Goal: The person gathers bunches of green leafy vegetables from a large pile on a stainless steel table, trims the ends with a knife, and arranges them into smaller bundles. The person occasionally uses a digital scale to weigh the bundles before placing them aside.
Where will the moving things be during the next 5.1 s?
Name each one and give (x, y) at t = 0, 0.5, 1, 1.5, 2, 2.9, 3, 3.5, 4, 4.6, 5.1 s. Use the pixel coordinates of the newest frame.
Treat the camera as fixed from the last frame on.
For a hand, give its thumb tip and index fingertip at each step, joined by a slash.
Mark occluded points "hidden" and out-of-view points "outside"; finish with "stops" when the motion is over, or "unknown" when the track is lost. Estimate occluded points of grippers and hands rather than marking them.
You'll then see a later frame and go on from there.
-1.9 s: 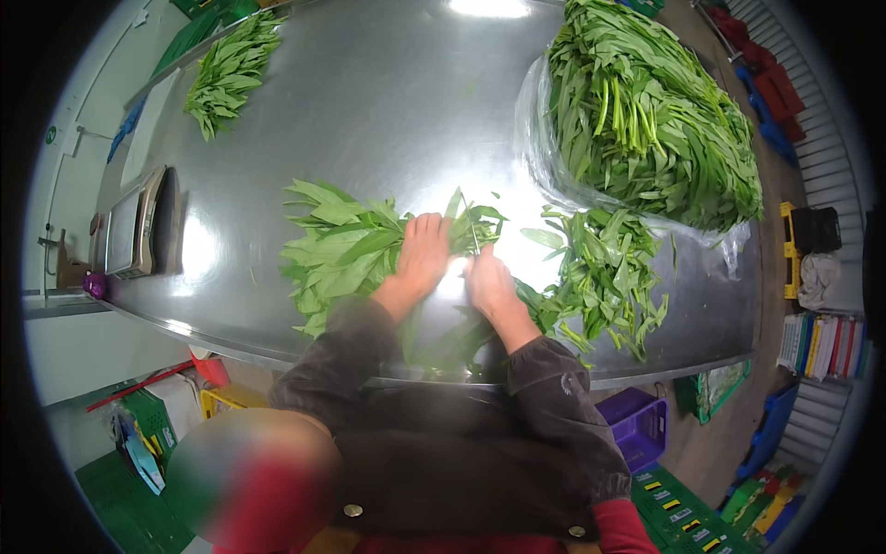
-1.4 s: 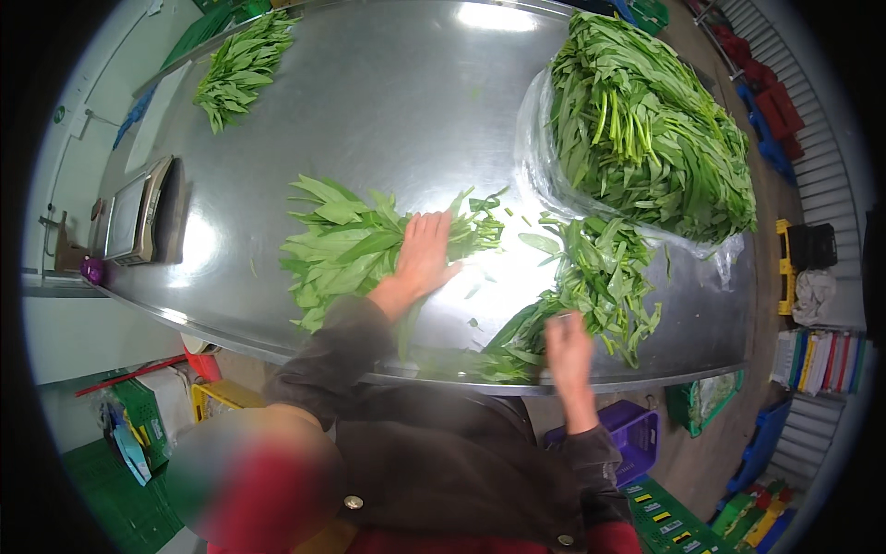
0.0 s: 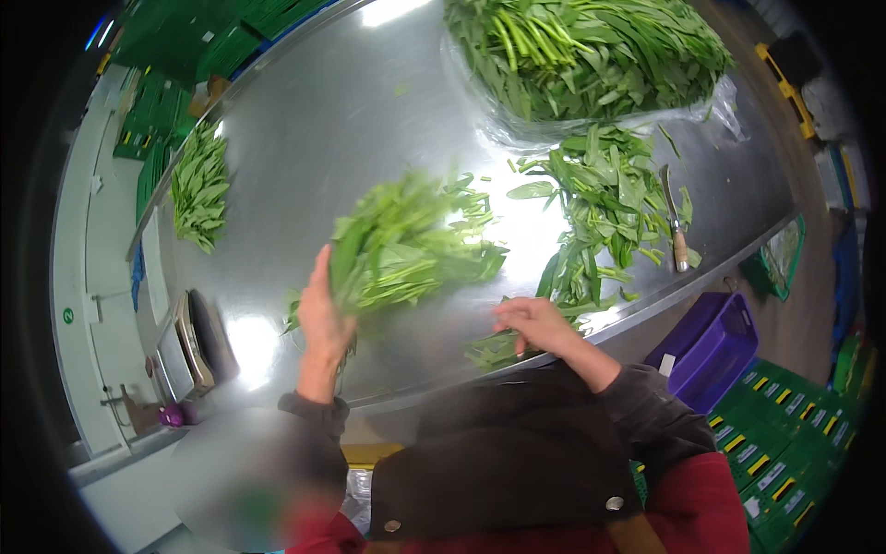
bunch of leafy water spinach: (385, 258) (398, 267) (404, 287) (399, 270) (413, 301) (422, 335) (428, 330) (447, 330) (450, 316) (472, 320) (471, 321)
left hand: (362, 298)/(333, 251) (352, 307)/(369, 257) (361, 340)/(346, 285) (369, 328)/(353, 278) (373, 350)/(363, 308) (382, 347)/(397, 339) (387, 342)/(404, 333) (398, 349)/(401, 327) (419, 356)/(376, 291) (442, 358)/(396, 286) (433, 365)/(394, 295)
right hand: (499, 316)/(495, 314) (526, 292)/(523, 275) (520, 253)/(521, 231) (470, 270)/(481, 274) (538, 227)/(538, 211) (547, 251)/(549, 246) (515, 288)/(516, 272) (532, 233)/(491, 224) (510, 255)/(489, 209) (502, 240)/(497, 230) (516, 244)/(508, 247)

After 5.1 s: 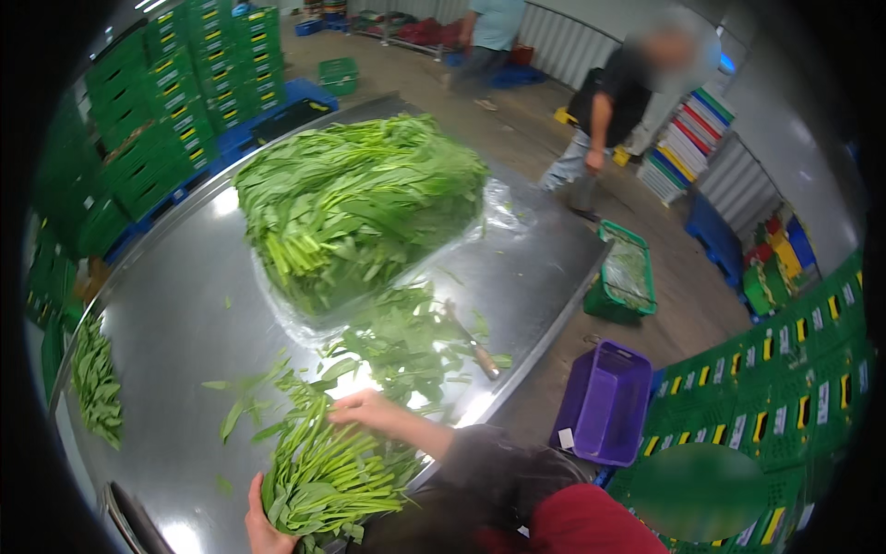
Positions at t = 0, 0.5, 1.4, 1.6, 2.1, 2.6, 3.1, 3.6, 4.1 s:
bunch of leafy water spinach: (321, 482) (320, 483) (274, 467) (278, 463) (276, 468) (279, 469) (259, 457) (273, 500) (292, 504)
left hand: (305, 519)/(259, 474) (307, 519)/(260, 479) (272, 509)/(221, 483) (275, 509)/(224, 480) (269, 519)/(225, 484) (274, 510)/(227, 484) (256, 496)/(204, 483) (284, 531)/(269, 498) (300, 537)/(304, 507)
right hand: (329, 417)/(328, 420) (361, 369)/(346, 372) (344, 409)/(342, 402) (332, 391)/(334, 389) (345, 363)/(348, 364) (345, 384)/(338, 387) (313, 447)/(318, 457) (331, 390)/(324, 382) (290, 421)/(283, 413)

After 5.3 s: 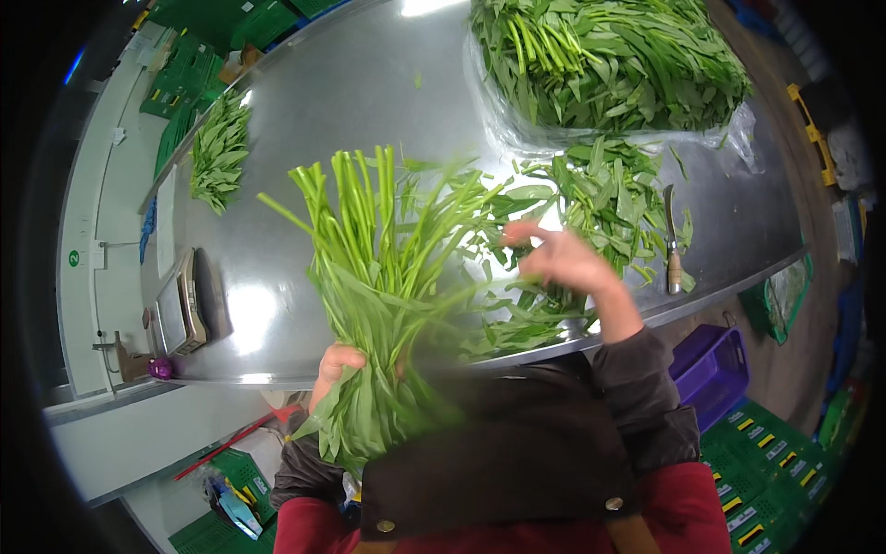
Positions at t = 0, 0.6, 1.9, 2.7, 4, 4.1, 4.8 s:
bunch of leafy water spinach: (379, 312) (339, 330) (322, 270) (332, 277) (310, 280) (314, 278) (318, 283)
left hand: (360, 357)/(397, 324) (322, 383)/(359, 372) (289, 293)/(292, 244) (318, 300)/(324, 252) (336, 310)/(327, 282) (344, 301)/(332, 273) (383, 319)/(379, 309)
right hand: (517, 273)/(508, 228) (403, 307)/(392, 288) (437, 212)/(435, 186) (437, 202)/(444, 202) (361, 300)/(365, 295) (359, 313)/(360, 310) (348, 236)/(356, 222)

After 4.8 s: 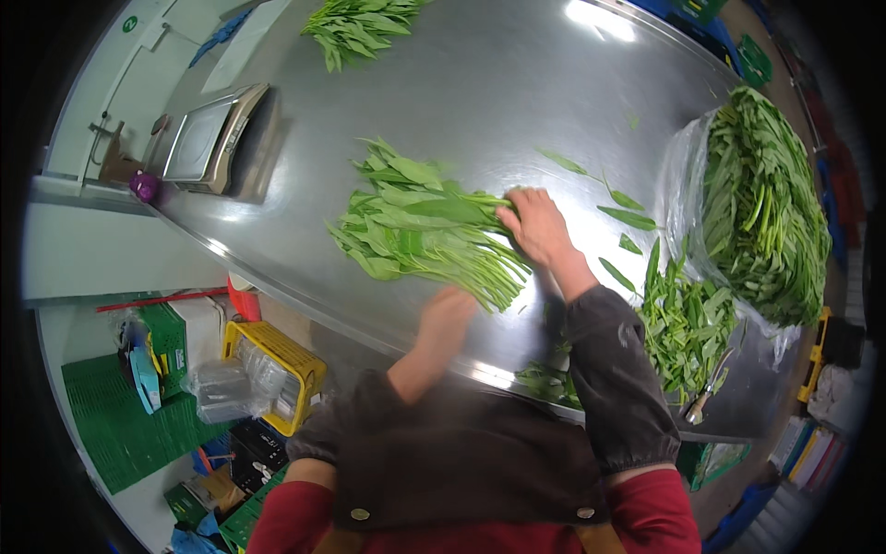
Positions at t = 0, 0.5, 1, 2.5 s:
bunch of leafy water spinach: (429, 227) (446, 229) (470, 242) (505, 237)
left hand: (467, 304)/(466, 290) (469, 302)/(473, 285) (464, 316)/(468, 315) (496, 318)/(516, 304)
right hand: (502, 209)/(513, 198) (495, 287)/(503, 277) (485, 318)/(490, 305) (507, 293)/(523, 276)

